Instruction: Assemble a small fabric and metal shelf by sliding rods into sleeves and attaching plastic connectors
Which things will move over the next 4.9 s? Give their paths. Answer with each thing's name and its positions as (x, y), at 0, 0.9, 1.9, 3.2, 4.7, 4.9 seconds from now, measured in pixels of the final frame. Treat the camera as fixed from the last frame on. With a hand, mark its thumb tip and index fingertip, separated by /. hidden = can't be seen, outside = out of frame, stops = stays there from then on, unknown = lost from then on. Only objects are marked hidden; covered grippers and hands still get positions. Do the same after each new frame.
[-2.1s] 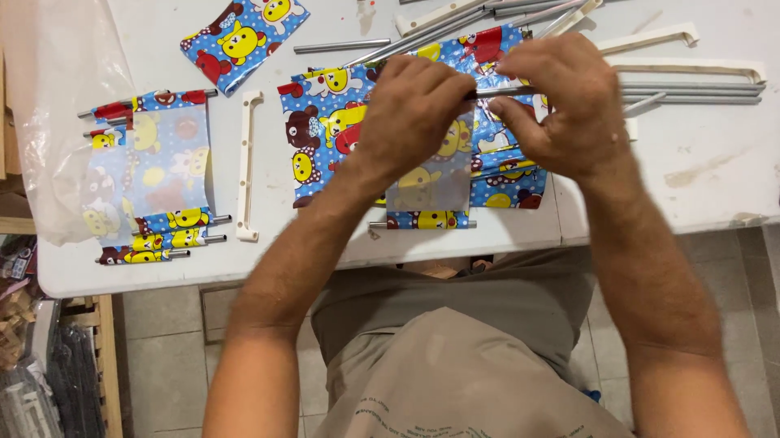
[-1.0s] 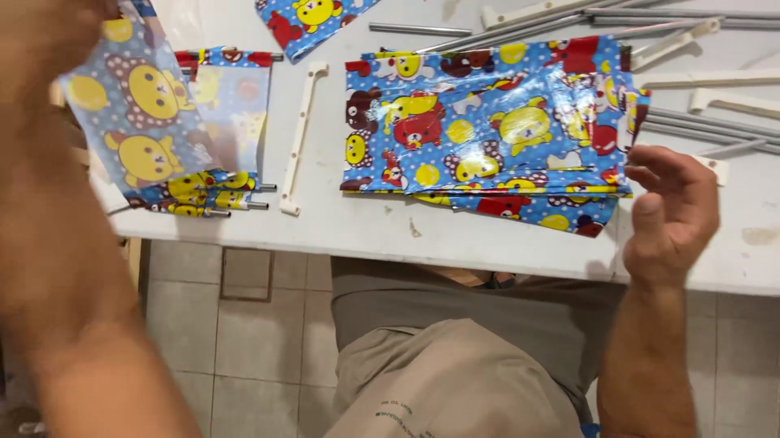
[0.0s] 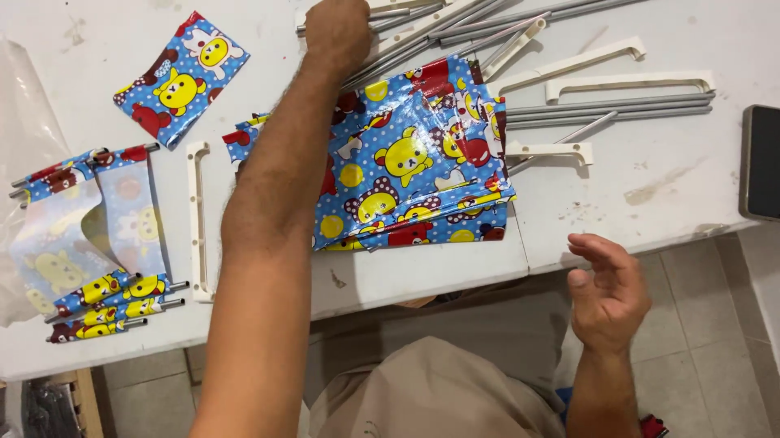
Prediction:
small cartoon fabric panel: (396, 164) (396, 164) (412, 262) (411, 275) (413, 263) (404, 259)
short metal rod: (352, 121) (474, 246) (561, 208) (472, 218) (476, 217) (466, 213)
short metal rod: hidden (494, 280) (579, 246) (532, 235) (529, 239) (514, 259)
left hand: (369, 28)/(362, 25) (480, 274)/(500, 223) (366, 179)/(380, 150) (419, 225)/(424, 200) (440, 217)/(434, 205) (437, 207)/(442, 175)
right hand: (576, 273)/(589, 243) (472, 264)/(463, 271) (549, 235)/(540, 226) (512, 220)/(499, 205) (524, 216)/(514, 203) (539, 198)/(512, 209)

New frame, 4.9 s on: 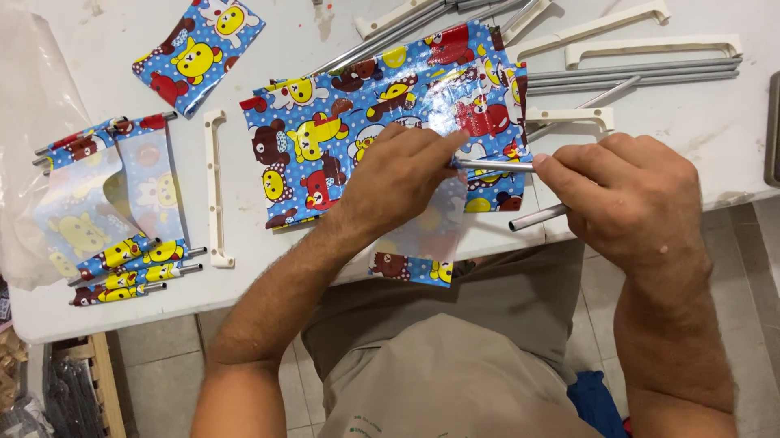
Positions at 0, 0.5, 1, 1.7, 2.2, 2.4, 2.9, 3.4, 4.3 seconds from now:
small cartoon fabric panel: (424, 225) (432, 229) (442, 228) (440, 168) (423, 160) (420, 168) stops
short metal rod: (494, 165) (488, 172) (482, 169) (468, 85) (451, 93) stops
short metal rod: (540, 217) (537, 219) (502, 191) (557, 125) (543, 237) (516, 247) (487, 258) (484, 259) (475, 242)
left hand: (458, 170)/(465, 136) (445, 172)/(470, 136) (485, 173)/(487, 133) (460, 91)/(463, 72) (456, 251)/(452, 239) (452, 253)/(451, 244) (448, 250)/(444, 242) (449, 249)/(446, 242) (454, 245)/(454, 238)
right hand: (567, 152)/(538, 166) (561, 156)/(532, 171) (520, 175)/(501, 162) (514, 137)/(542, 111) (542, 245)/(535, 229) (517, 257)/(514, 237) (497, 274)/(489, 257) (498, 269)/(482, 258) (496, 238)/(497, 241)

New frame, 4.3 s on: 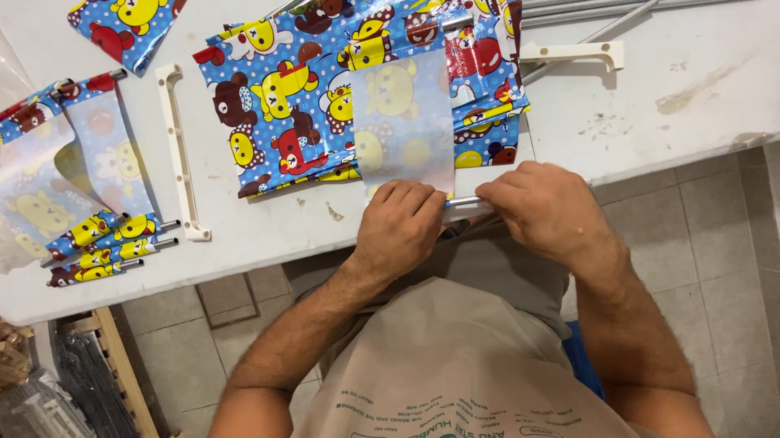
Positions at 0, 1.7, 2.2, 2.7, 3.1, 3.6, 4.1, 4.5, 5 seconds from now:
small cartoon fabric panel: (402, 122) (31, 166) (54, 163) stops
small cartoon fabric panel: hidden (383, 94) (383, 94) (383, 94) (377, 96) (369, 100) (362, 103) (376, 107) (406, 110)
stack of large cartoon fabric sheets: (347, 91) (347, 91) (347, 91) (373, 73) (385, 105) (364, 115) (348, 78) stops
short metal rod: hidden hidden hidden hidden hidden hidden (562, 39) (564, 112) (582, 94)
short metal rod: hidden hidden hidden hidden hidden hidden (599, 14) (593, 99) (619, 76)
left hand: (440, 206)/(441, 198) (55, 240)/(43, 216) (352, 61)/(337, 7) (385, 73)/(378, 4) (420, 89)/(416, 78) (390, 91)/(389, 74) (450, 109)/(440, 76) (440, 97)/(443, 80) (331, 45)/(320, 1)
right hand: (485, 196)/(487, 199) (518, 201)/(507, 151) (518, 357)/(564, 340) outside outside outside (595, 78)/(589, 66) (587, 146)/(581, 133) (601, 128)/(596, 114)

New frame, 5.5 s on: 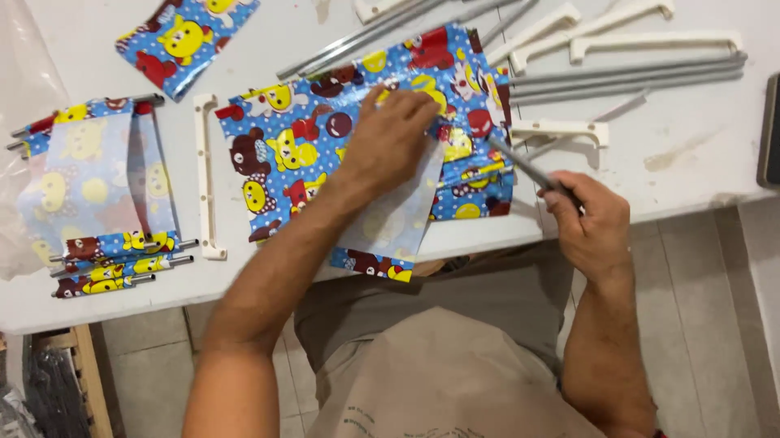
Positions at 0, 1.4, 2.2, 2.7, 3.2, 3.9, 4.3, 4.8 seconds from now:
small cartoon fabric panel: (396, 207) (425, 231) (421, 229) (415, 230) (429, 222) (406, 169) stops
short metal rod: (522, 163) (499, 164) (518, 175) (502, 181) (488, 140) (416, 95) stops
short metal rod: (542, 178) (506, 176) (513, 211) (487, 226) (591, 106) (535, 227) (483, 261) (484, 263)
left hand: (419, 132)/(439, 107) (448, 180)/(466, 160) (460, 169)/(467, 140) (463, 178)/(488, 149) (470, 142)/(494, 128) (440, 251)/(438, 239) (436, 245)/(434, 237) (452, 247)/(440, 234)
right hand: (553, 190)/(545, 179) (539, 162)/(535, 152) (576, 177)/(559, 184) (546, 194)/(536, 191) (542, 143)/(528, 125) (531, 256)/(523, 250) (504, 283)/(502, 270) (506, 284)/(500, 273)

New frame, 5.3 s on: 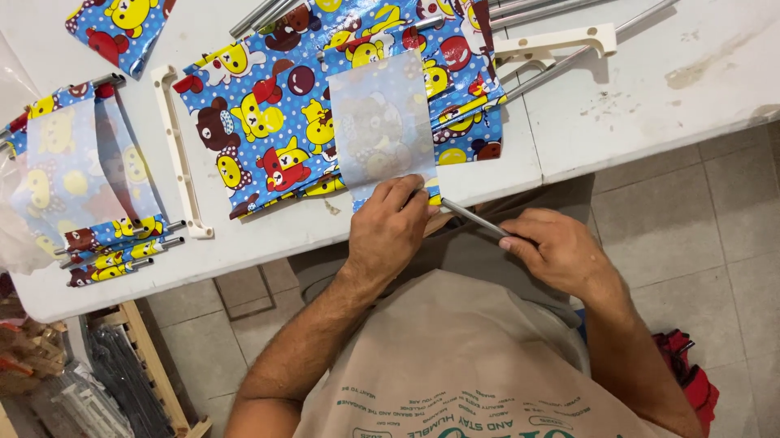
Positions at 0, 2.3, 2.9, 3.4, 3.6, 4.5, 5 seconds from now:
small cartoon fabric panel: (381, 122) (31, 207) stops
left hand: (438, 204)/(426, 192) (356, 153)/(349, 135) (395, 167)/(404, 132) (383, 171)/(378, 165) (385, 173)/(385, 160) (378, 161)/(377, 155) (381, 146)/(380, 137)
right hand: (505, 240)/(498, 227) outside outside outside outside outside (608, 24)/(611, 14)

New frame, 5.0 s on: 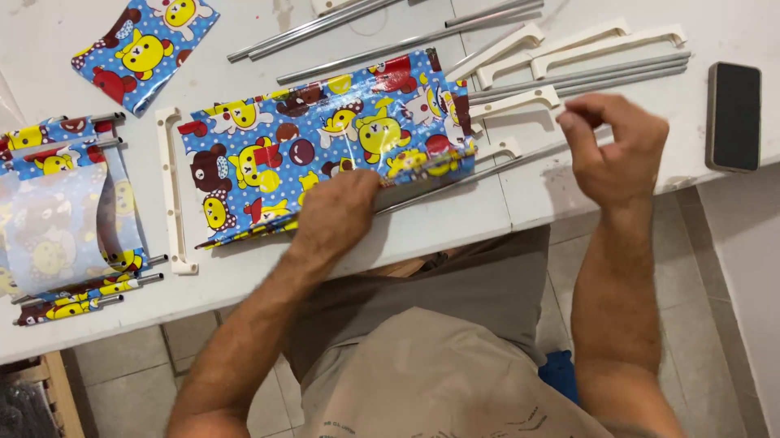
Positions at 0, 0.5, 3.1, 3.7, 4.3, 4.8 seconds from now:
small cartoon fabric panel: (366, 140) hidden hidden (329, 151) (346, 157) (373, 163)
stack of large cartoon fabric sheets: (329, 146) (190, 90) (224, 37) (327, 123) stops
pair of short metal rods: hidden (420, 165) (536, 94) (553, 105) (544, 100) (514, 120)
left hand: (375, 188)/(374, 181) (137, 60)/(133, 77) (171, 41)/(206, 64) (423, 318)/(421, 284) (415, 174)/(403, 128) (347, 164)/(320, 162)
right hand: (563, 109)/(565, 102) (455, 177)/(454, 174) (526, 123)/(523, 126) (537, 134)/(538, 133) (531, 132)/(528, 131) (505, 150)/(496, 152)

